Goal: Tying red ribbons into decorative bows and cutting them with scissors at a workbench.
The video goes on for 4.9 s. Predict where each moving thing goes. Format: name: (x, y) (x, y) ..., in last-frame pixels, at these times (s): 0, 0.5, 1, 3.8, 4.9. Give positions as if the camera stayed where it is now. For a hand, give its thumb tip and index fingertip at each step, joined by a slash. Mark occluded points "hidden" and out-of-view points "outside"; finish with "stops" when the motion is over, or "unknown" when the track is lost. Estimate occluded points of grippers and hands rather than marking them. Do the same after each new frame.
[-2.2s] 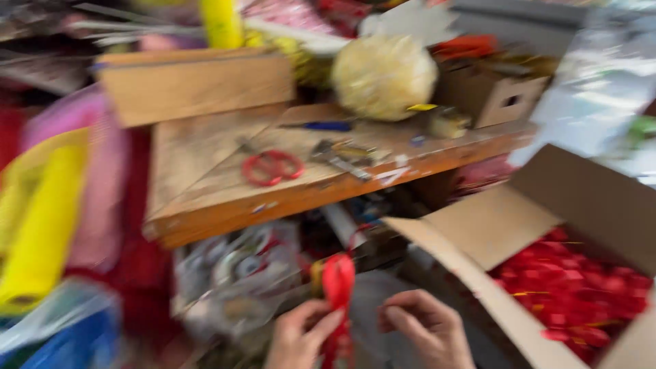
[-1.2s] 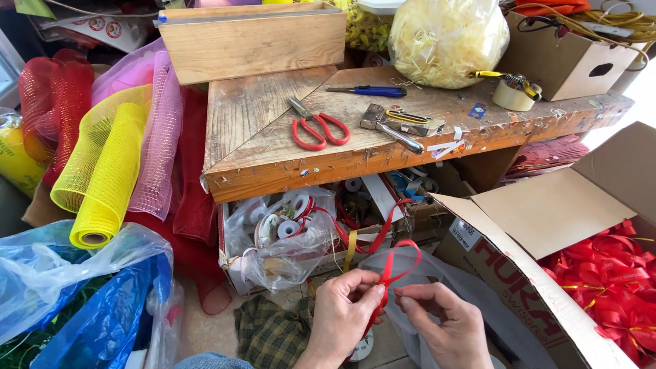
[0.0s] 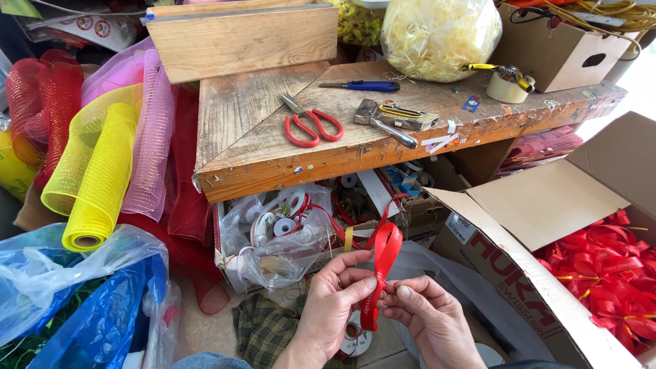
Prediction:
red ribbon bow: (379, 279) (384, 280) (394, 286) (440, 275) (423, 282)
left hand: (375, 280)/(372, 254) (381, 281)/(373, 255) (388, 288)/(375, 258) (389, 281)/(373, 275) (398, 285)/(400, 259)
right hand: (401, 290)/(394, 288) (402, 290)/(396, 288) (401, 291)/(392, 280) (434, 280)/(426, 268) (425, 277)/(415, 272)

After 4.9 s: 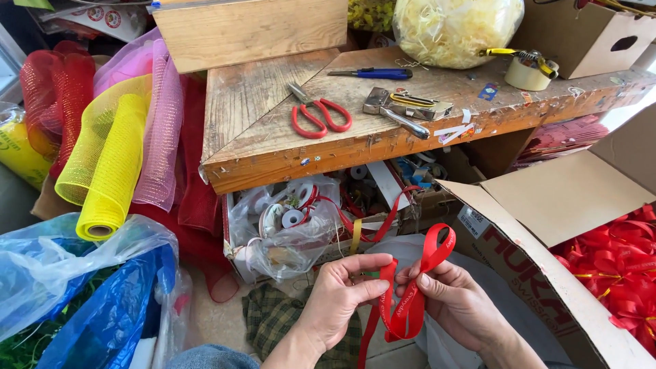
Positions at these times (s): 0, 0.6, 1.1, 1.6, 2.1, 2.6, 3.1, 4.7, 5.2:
red ribbon bow: (416, 284) (406, 282) (422, 281) (429, 284) (419, 282) (411, 279) (415, 276) (426, 200) (394, 249)
left hand: (389, 286)/(393, 260) (395, 290)/(399, 262) (396, 298)/(399, 258) (394, 281)/(391, 270) (389, 288)/(397, 271) (387, 287)/(396, 270) (390, 283)/(395, 259) (385, 158)/(396, 171) unknown
right hand: (419, 278)/(409, 272) (406, 281)/(395, 269) (418, 281)/(411, 275) (427, 286)/(418, 288) (418, 284)/(410, 283) (407, 285)/(397, 280) (413, 277)/(403, 271) (428, 168)/(401, 149) unknown

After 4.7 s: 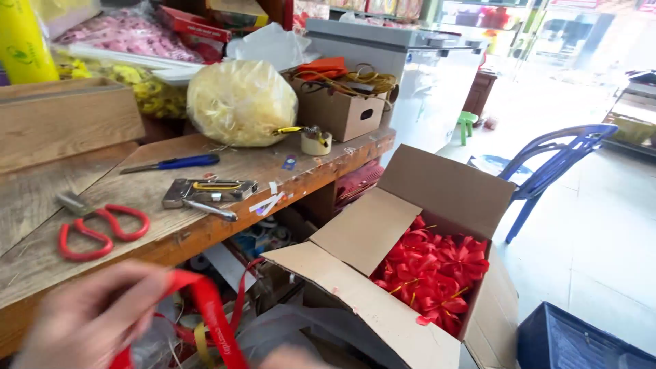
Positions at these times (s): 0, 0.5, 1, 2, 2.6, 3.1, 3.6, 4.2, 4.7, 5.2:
red ribbon bow: (205, 313) outside outside outside outside outside outside outside outside outside

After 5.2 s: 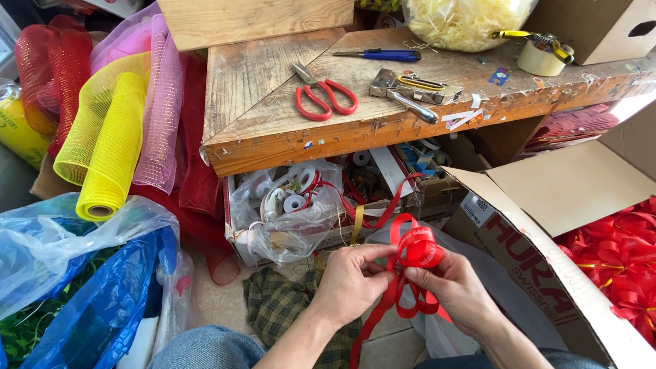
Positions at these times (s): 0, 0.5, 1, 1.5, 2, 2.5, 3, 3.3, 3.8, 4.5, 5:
red ribbon bow: (412, 264) (415, 263) (424, 261) (644, 188) (401, 308) (435, 343) (424, 257) (430, 260) (429, 259) (424, 258) (426, 264)
left hand: (390, 273)/(403, 251) (400, 275)/(409, 246) (404, 283)/(401, 232) (375, 234)/(369, 248) (443, 177)/(415, 175) (428, 308)/(440, 332) (381, 244)/(382, 236) (391, 257)/(381, 243) (400, 270)/(405, 245) (401, 270)/(409, 244) (403, 284)/(419, 236)
right hand: (406, 270)/(398, 260) (414, 266)/(407, 262) (412, 260)/(408, 256) (599, 195)/(602, 193) (403, 343)/(397, 333) (363, 345)/(351, 340) (419, 256)/(411, 253) (424, 262)/(416, 252) (427, 260)/(416, 252) (419, 258)/(414, 251) (413, 267)/(411, 267)

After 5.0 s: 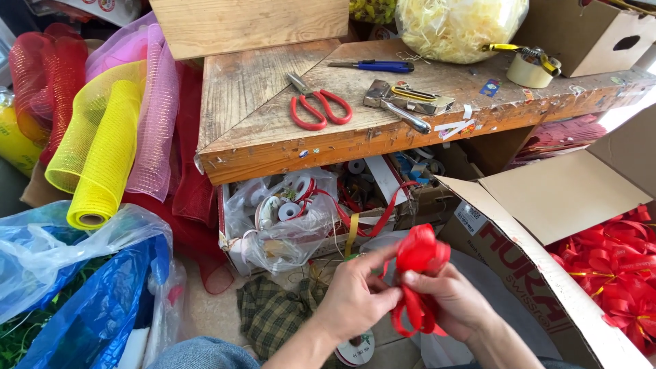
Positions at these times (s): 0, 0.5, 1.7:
red ribbon bow: (418, 273) (433, 285) (411, 273)
left hand: (396, 294)/(411, 245) (390, 266)/(391, 249) (391, 290)/(403, 261)
right hand: (405, 276)/(404, 276) (421, 288)/(417, 286) (405, 282)/(397, 273)

